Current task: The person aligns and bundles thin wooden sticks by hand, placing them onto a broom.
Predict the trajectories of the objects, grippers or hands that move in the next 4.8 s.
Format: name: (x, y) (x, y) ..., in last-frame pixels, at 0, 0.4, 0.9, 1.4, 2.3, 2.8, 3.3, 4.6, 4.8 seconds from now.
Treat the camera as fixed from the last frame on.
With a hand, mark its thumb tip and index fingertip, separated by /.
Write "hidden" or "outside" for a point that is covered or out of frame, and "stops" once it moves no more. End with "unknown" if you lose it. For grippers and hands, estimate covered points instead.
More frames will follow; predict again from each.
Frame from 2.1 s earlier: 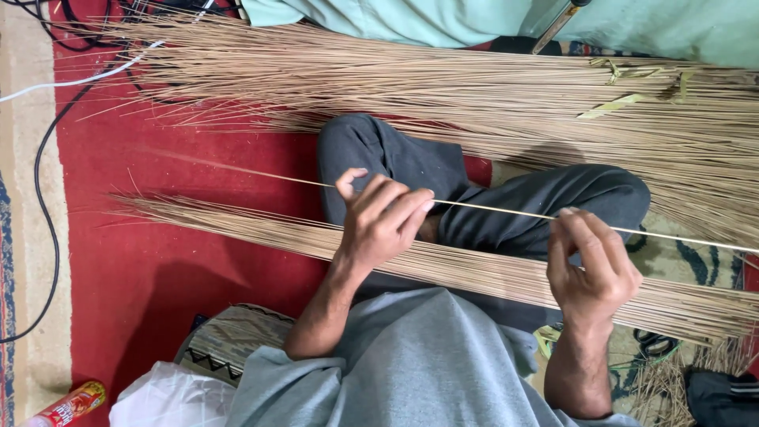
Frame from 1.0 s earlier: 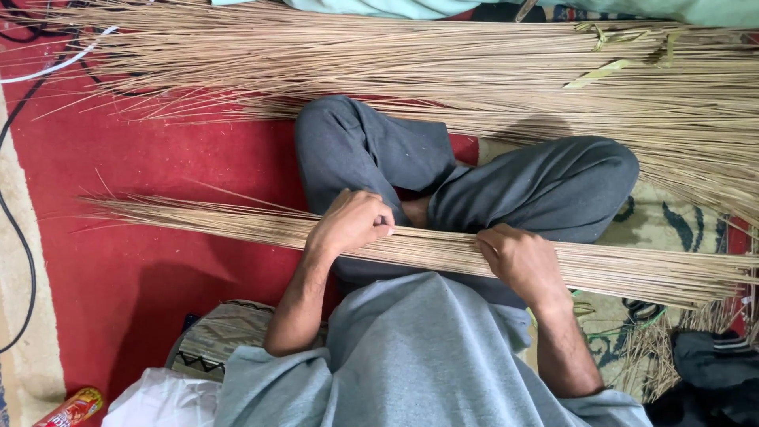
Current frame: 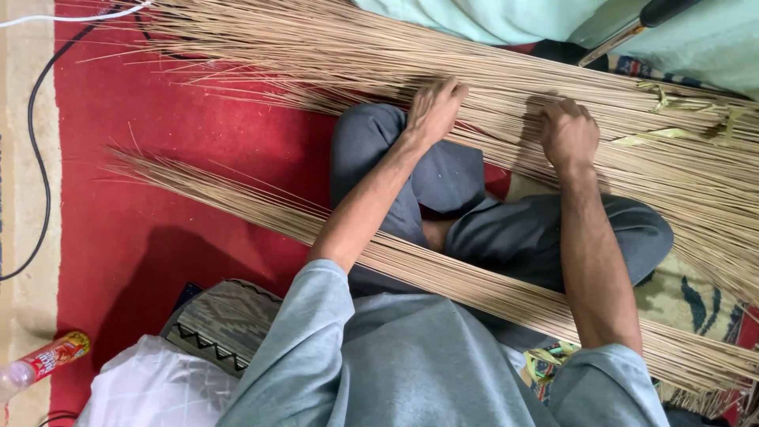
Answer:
thin wooden stick: hidden hidden (606, 114) (709, 232) (655, 303) (594, 288) (508, 273) (443, 253) (432, 246)
left hand: (451, 102)/(461, 94) (448, 93)/(451, 86) (447, 105)/(448, 94) (435, 188)/(466, 189) (421, 271)/(445, 261) (446, 268)/(462, 257) (484, 272)/(496, 265) (486, 263)/(495, 254) (463, 254)/(468, 249)
right hand: (545, 121)/(543, 113) (570, 109)/(565, 100) (749, 129)/(736, 118) outside (607, 277)/(580, 273) (570, 275)/(551, 265) (537, 273)/(516, 266) (528, 263)/(515, 262) (550, 261)/(538, 257)

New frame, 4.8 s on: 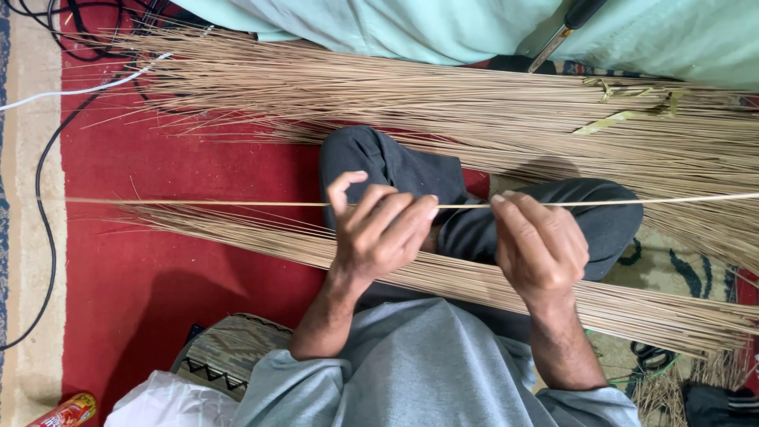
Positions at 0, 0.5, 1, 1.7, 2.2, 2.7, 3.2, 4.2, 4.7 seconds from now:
thin wooden stick: (403, 205) (385, 200) (313, 197) (342, 195) (405, 196) (415, 195) (434, 192) (470, 215) (474, 243)
left hand: (428, 205)/(432, 202) (441, 200)/(448, 197) (455, 208)/(464, 202) (428, 200)/(433, 200) (419, 193)/(422, 193) (421, 192)/(424, 189) (422, 191)/(424, 187) (453, 208)/(454, 209) (425, 233)/(419, 237)
right hand: (504, 203)/(494, 203) (501, 204)/(491, 204) (495, 208)/(486, 209) (538, 205)/(527, 205) (560, 204)/(561, 203) (567, 202)/(556, 204) (559, 202)/(549, 204) (516, 222)/(508, 221) (489, 252)/(487, 247)

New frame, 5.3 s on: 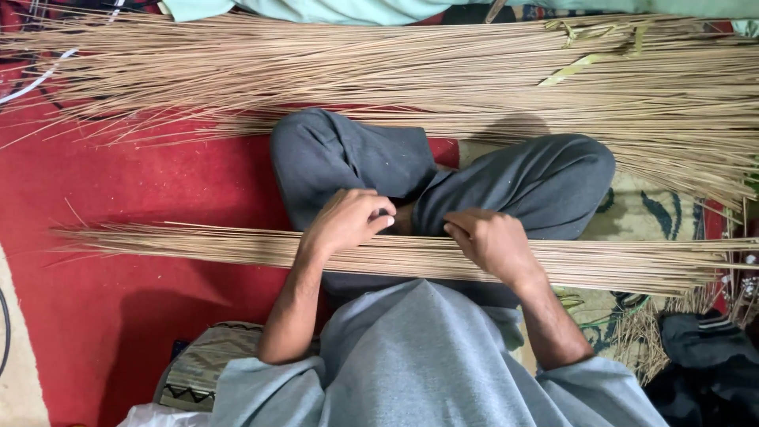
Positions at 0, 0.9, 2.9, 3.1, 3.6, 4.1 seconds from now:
thin wooden stick: hidden hidden (465, 166) (472, 189) (543, 162) (565, 206)
left hand: (387, 218)/(389, 217) (396, 94)/(399, 81) (367, 162)/(392, 144) (388, 182)/(412, 164) (358, 187)/(364, 182) (410, 208)/(400, 181)
right hand: (454, 227)/(448, 219) (478, 84)/(475, 69) (602, 165)/(629, 155) (479, 176)/(470, 178) (599, 146)/(591, 156) (488, 186)/(474, 193)

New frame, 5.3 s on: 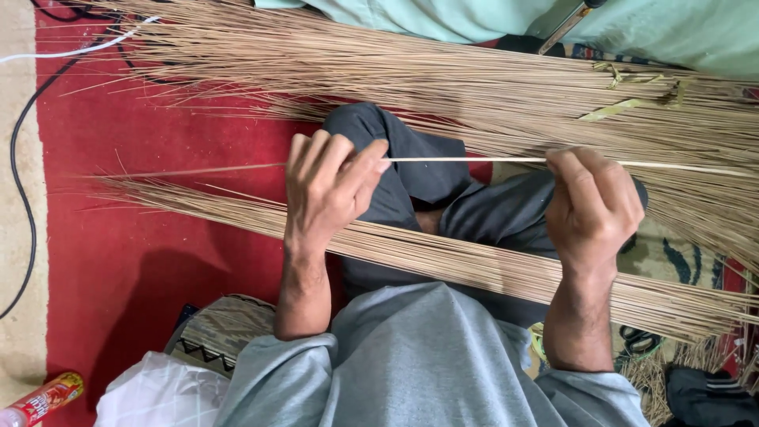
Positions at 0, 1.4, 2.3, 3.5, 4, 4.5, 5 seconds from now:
thin wooden stick: (457, 159) (472, 180) (430, 164) (294, 161) (287, 176) (338, 168) (384, 171)
left hand: (391, 157)/(387, 139) (456, 175)/(464, 165) (409, 157)/(417, 154) (420, 170)/(427, 168) (442, 181)/(445, 180) (433, 176)/(434, 176) (423, 173)/(424, 172)
right hand: (558, 151)/(550, 154) (518, 175)/(511, 176) (574, 170)/(572, 171) (557, 177)/(550, 180) (537, 185)/(527, 188) (541, 185)/(543, 183) (541, 185)/(544, 180)

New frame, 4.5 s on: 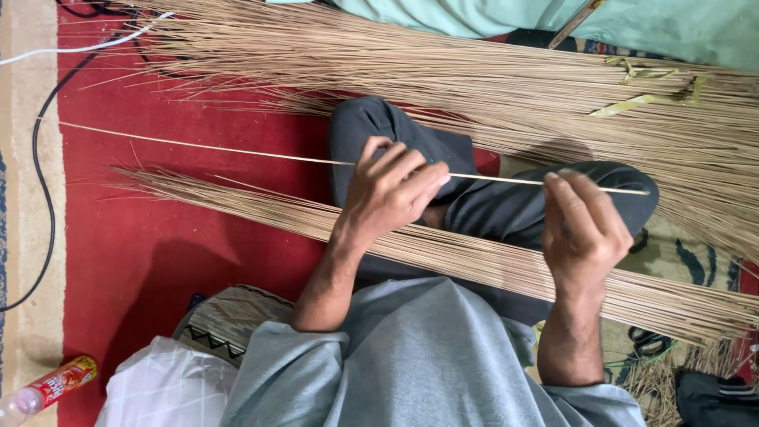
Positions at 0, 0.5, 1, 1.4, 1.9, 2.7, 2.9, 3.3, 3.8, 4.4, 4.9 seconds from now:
thin wooden stick: (344, 164) (390, 166) (410, 163) (428, 166) (435, 172) (455, 173) (457, 185) (449, 191) (441, 228) (444, 221) (447, 215)
left hand: (440, 171)/(440, 171) (429, 168)/(430, 167) (434, 165)/(433, 166) (435, 164)/(433, 162) (435, 173)/(435, 169) (415, 171)/(413, 170) (441, 182)/(438, 182) (386, 179)/(385, 181) (385, 213)/(377, 216) (408, 180)/(411, 175) (442, 123)/(443, 122)
right hand: (551, 180)/(553, 178) (550, 181)/(553, 176) (559, 185)/(561, 184) (559, 186)/(558, 186) (534, 186)/(531, 184) (526, 189)/(527, 183) (508, 190)/(505, 186) (533, 215)/(531, 210) (513, 252)/(513, 246) (525, 217)/(521, 200) (524, 115)/(522, 104)

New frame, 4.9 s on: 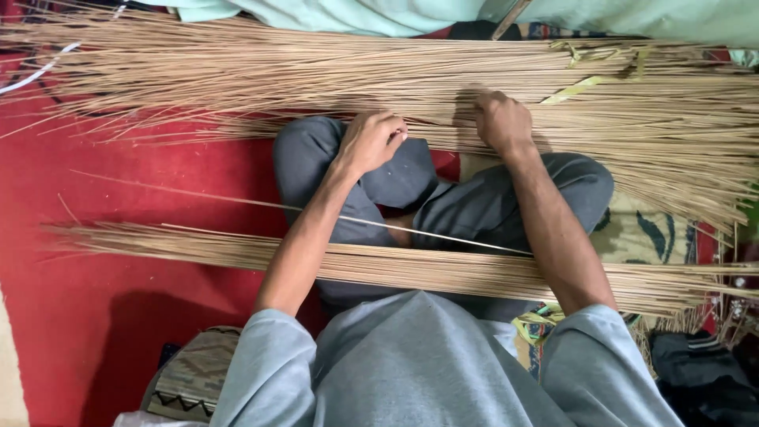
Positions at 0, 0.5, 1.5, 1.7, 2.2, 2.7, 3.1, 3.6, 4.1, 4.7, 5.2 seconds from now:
thin wooden stick: hidden hidden (483, 90) (455, 106) (479, 154) (547, 143) (571, 203) (539, 245) (463, 197) (440, 194) (432, 202)
left hand: (399, 134)/(400, 133) (411, 143)/(413, 139) (383, 111)/(382, 94) (365, 132)/(367, 117) (410, 158)/(417, 149) (357, 190)/(354, 189) (348, 189)/(345, 193) (411, 216)/(417, 196) (339, 200)/(353, 180) (344, 199)/(354, 199) (399, 196)/(405, 197)
right hand: (482, 112)/(479, 100) (484, 97)/(477, 90) (572, 78)/(566, 70) (595, 65)/(592, 60) (454, 148)/(446, 145) (634, 102)/(628, 100) (506, 173)/(490, 171) (453, 234)/(434, 214) (502, 188)/(493, 189) (505, 171)/(498, 167) (464, 194)/(456, 187)

